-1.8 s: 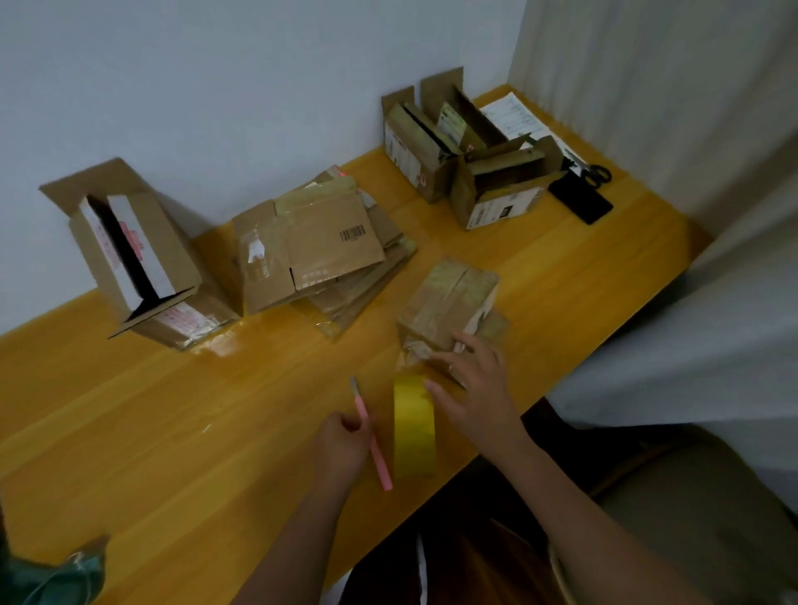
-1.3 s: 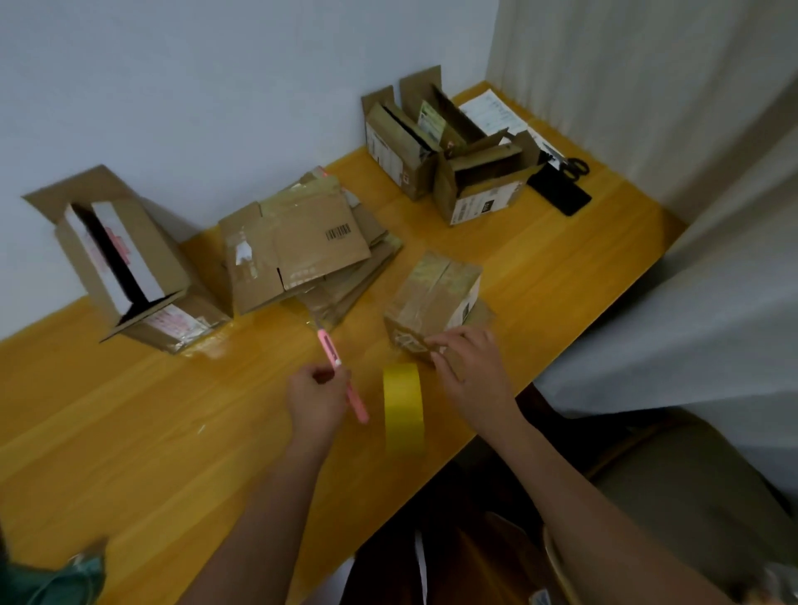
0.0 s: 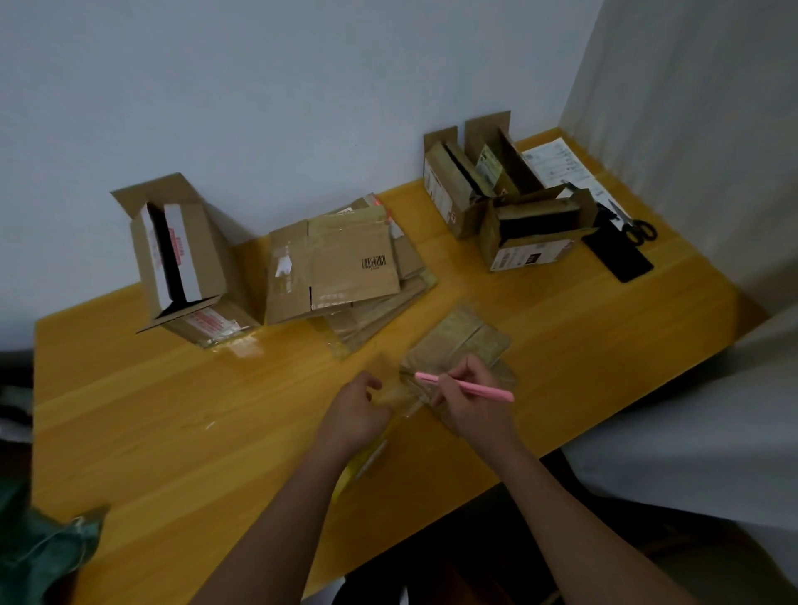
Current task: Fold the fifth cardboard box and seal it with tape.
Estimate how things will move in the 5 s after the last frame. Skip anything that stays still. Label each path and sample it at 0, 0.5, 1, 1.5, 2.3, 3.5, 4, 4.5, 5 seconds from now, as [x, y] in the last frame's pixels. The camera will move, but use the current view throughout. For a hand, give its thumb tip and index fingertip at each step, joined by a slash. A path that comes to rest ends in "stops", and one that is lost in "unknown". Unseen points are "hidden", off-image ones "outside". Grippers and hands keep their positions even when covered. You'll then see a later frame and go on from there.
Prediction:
yellow tape roll: [358, 464] [358, 459] [354, 459] [360, 459] [270, 476] [200, 460] [148, 488] stops
pink utility knife: [461, 387] [454, 406] [473, 399] [453, 407] [342, 441] [273, 412] [282, 440] stops
left hand: [387, 404]/[384, 390] [384, 391]/[387, 404] [384, 389]/[384, 402] [383, 394]/[389, 406] [281, 420]/[282, 432] [179, 471]/[174, 408] [229, 429]/[226, 401] [406, 400]/[436, 379] [423, 408]/[429, 357]
right hand: [440, 376]/[450, 387] [429, 392]/[445, 403] [452, 385]/[465, 398] [425, 403]/[446, 408] [347, 416]/[327, 394] [239, 439]/[263, 445] [316, 391]/[313, 397] [453, 383]/[456, 365] [431, 412]/[454, 385]

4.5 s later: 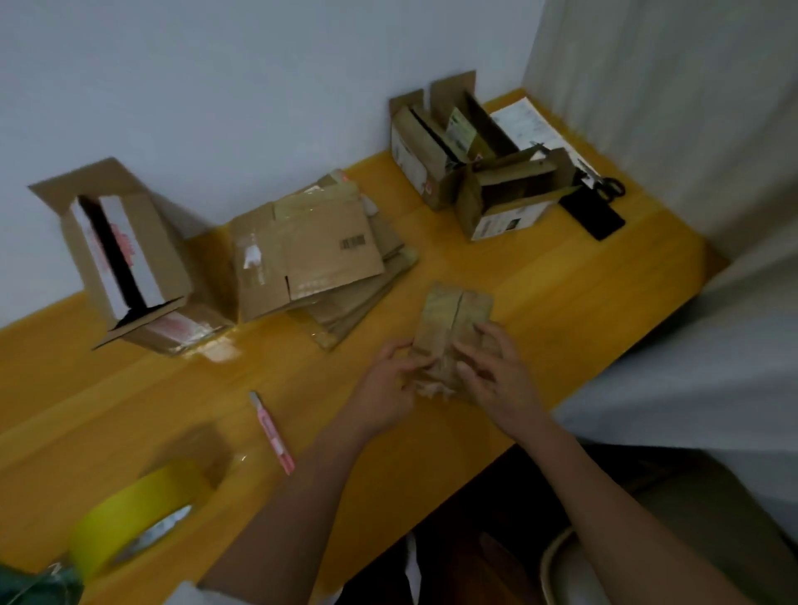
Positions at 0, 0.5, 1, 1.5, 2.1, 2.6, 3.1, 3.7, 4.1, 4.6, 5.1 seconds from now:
small brown cardboard box: [449, 334] [446, 336] [459, 353] [450, 349] [454, 343] [452, 341] [454, 343] [462, 357] [473, 320] stops
yellow tape roll: [141, 518] [141, 518] [141, 518] [141, 518] [141, 518] [141, 518] [141, 518] [141, 518] [141, 518] [141, 518] [188, 472]
left hand: [409, 383]/[436, 358] [426, 389]/[427, 337] [419, 366]/[442, 333] [441, 342]/[431, 354] [440, 340]/[437, 363] [438, 327]/[429, 350] [437, 333]/[428, 359] [437, 310]/[395, 288] [494, 361]/[481, 308] [454, 391]/[461, 313] [194, 462]/[163, 451]
right hand: [456, 360]/[455, 341] [434, 392]/[454, 362] [469, 341]/[485, 316] [463, 332]/[487, 336] [482, 316]/[505, 345] [472, 304]/[494, 326] [490, 304]/[495, 328] [503, 337]/[503, 306] [488, 364]/[498, 309] [491, 369]/[494, 309] [304, 427]/[291, 420]

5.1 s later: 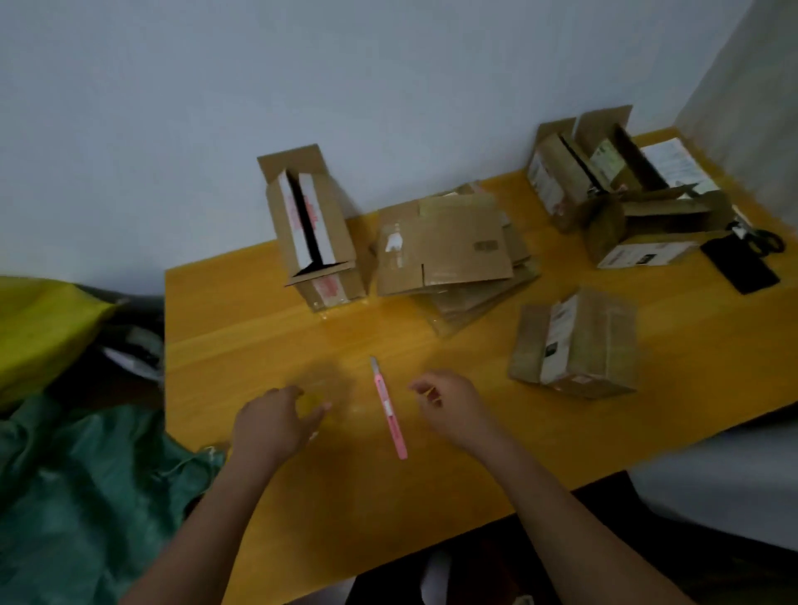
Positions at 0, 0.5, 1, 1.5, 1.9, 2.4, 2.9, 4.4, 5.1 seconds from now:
yellow tape roll: [303, 412] [251, 436] [256, 444] [382, 383] [524, 361] [474, 356] [470, 351] [473, 343] [472, 342]
left hand: [326, 399]/[299, 385] [263, 429]/[255, 437] [269, 441]/[260, 443] [404, 381]/[408, 355] [548, 368]/[545, 339] [569, 353]/[531, 354] [562, 349]/[528, 344] [553, 352]/[555, 354] [578, 371]/[566, 355]
right hand: [419, 394]/[408, 387] [339, 419]/[319, 386] [318, 423]/[313, 423] [471, 380]/[474, 373] [633, 387]/[629, 390] [654, 378]/[649, 389] [642, 378]/[638, 387] [625, 381]/[622, 378] [575, 379]/[595, 377]

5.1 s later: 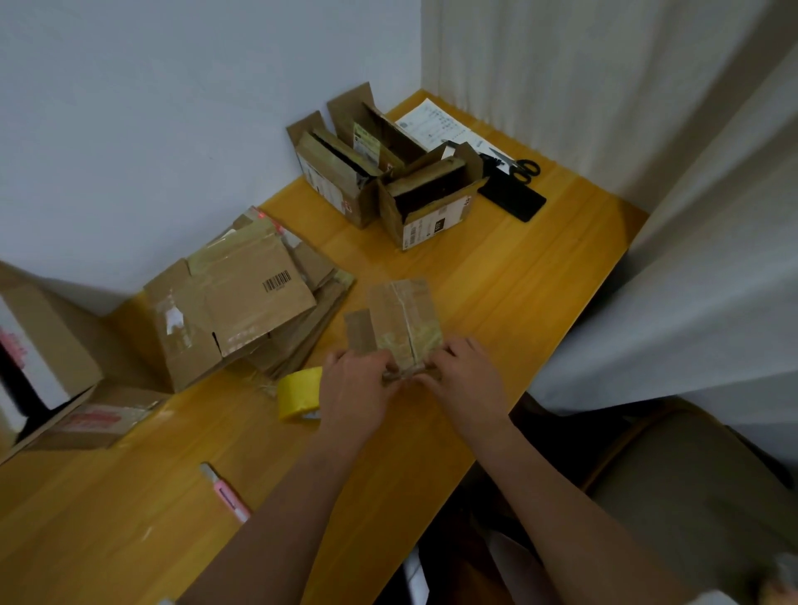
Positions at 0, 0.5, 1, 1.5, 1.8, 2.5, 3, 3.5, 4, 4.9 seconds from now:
small brown cardboard box: [403, 328] [404, 330] [405, 329] [400, 328] [401, 327] [394, 328] [394, 328] [394, 328] [394, 328] [385, 325]
yellow tape roll: [304, 393] [306, 397] [303, 397] [303, 398] [305, 396] [305, 394] [339, 389] [331, 388] [325, 392] [310, 451]
pink utility knife: [231, 498] [231, 498] [231, 498] [231, 498] [231, 498] [231, 498] [231, 498] [234, 506] [373, 393] [392, 373]
left hand: [411, 375]/[396, 362] [399, 373]/[389, 358] [396, 370]/[376, 351] [403, 371]/[386, 341] [401, 370]/[385, 343] [401, 373]/[387, 346] [325, 400]/[307, 354] [138, 530]/[147, 515] [247, 413]/[253, 398] [350, 390]/[339, 383]
right hand: [417, 378]/[433, 367] [440, 365]/[436, 357] [451, 362]/[449, 359] [449, 358]/[452, 349] [454, 342]/[451, 345] [440, 338]/[443, 342] [460, 329]/[458, 317] [245, 551]/[262, 523] [376, 422]/[355, 389] [380, 371]/[373, 360]

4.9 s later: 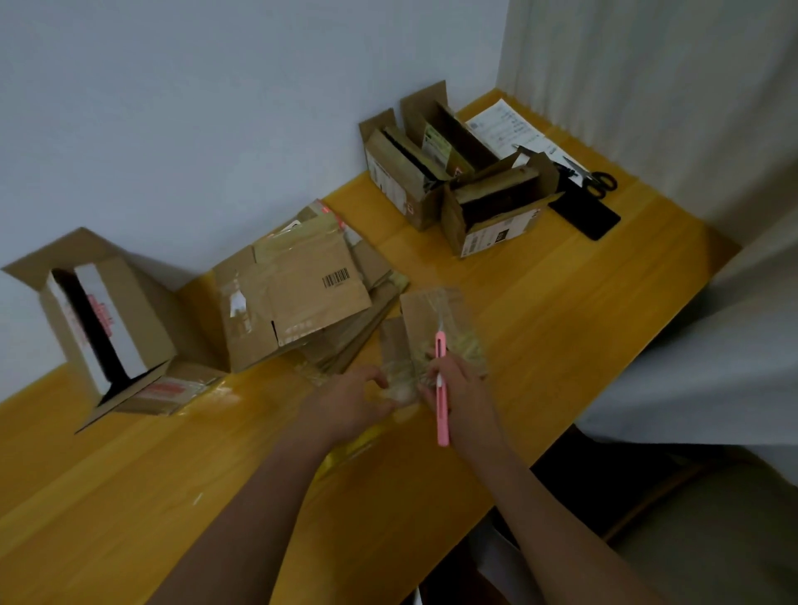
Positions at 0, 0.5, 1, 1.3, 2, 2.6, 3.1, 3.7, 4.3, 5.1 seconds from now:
small brown cardboard box: [436, 334] [429, 349] [434, 357] [434, 357] [434, 357] [432, 351] stops
yellow tape roll: [350, 448] [348, 448] [348, 454] [358, 447] [346, 455] [322, 466] [289, 487] [240, 498] [222, 505] [219, 515]
pink utility knife: [441, 387] [460, 394] [442, 473] [440, 483] [423, 472] [424, 432] stops
left hand: [398, 397]/[387, 388] [390, 392]/[391, 410] [385, 389]/[383, 411] [391, 388]/[387, 408] [383, 400]/[374, 415] [363, 413]/[361, 424] [339, 441]/[330, 438] [235, 538]/[220, 468] [218, 512]/[217, 474] [425, 421]/[420, 369]
right hand: [429, 382]/[423, 369] [440, 374]/[427, 352] [417, 438]/[412, 431] [422, 468]/[421, 457] [433, 498]/[431, 472] [405, 390]/[429, 366] [349, 426]/[359, 413] [288, 471]/[297, 488] [282, 488]/[302, 493] [460, 401]/[465, 366]

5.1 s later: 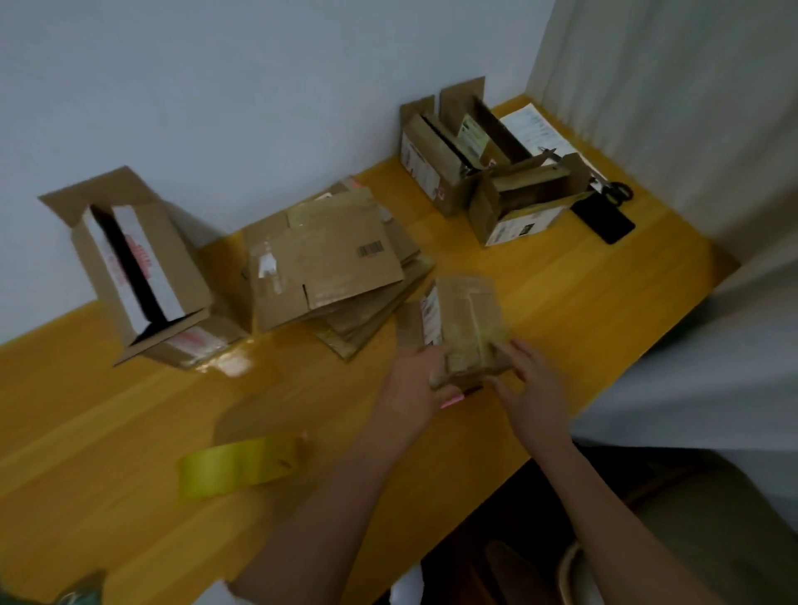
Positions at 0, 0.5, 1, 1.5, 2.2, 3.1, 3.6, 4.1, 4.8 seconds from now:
small brown cardboard box: [459, 328] [460, 321] [463, 321] [460, 321] [468, 315] [473, 316] [468, 325] [477, 325] [477, 325]
yellow tape roll: [239, 465] [239, 465] [239, 465] [239, 465] [239, 465] [239, 465] [239, 465] [270, 456] [240, 483]
left hand: [459, 388]/[455, 340] [451, 371]/[451, 337] [442, 366]/[451, 348] [460, 362]/[446, 350] [482, 352]/[475, 324] [466, 319]/[448, 308] [430, 339]/[416, 336] [286, 452]/[265, 448] [242, 491]/[231, 475]
right hand: [487, 376]/[494, 344] [499, 359]/[489, 336] [492, 350]/[499, 324] [496, 338]/[497, 321] [529, 323]/[514, 302] [510, 304]/[522, 275] [508, 318]/[507, 282] [347, 437]/[326, 419] [294, 449]/[274, 432]

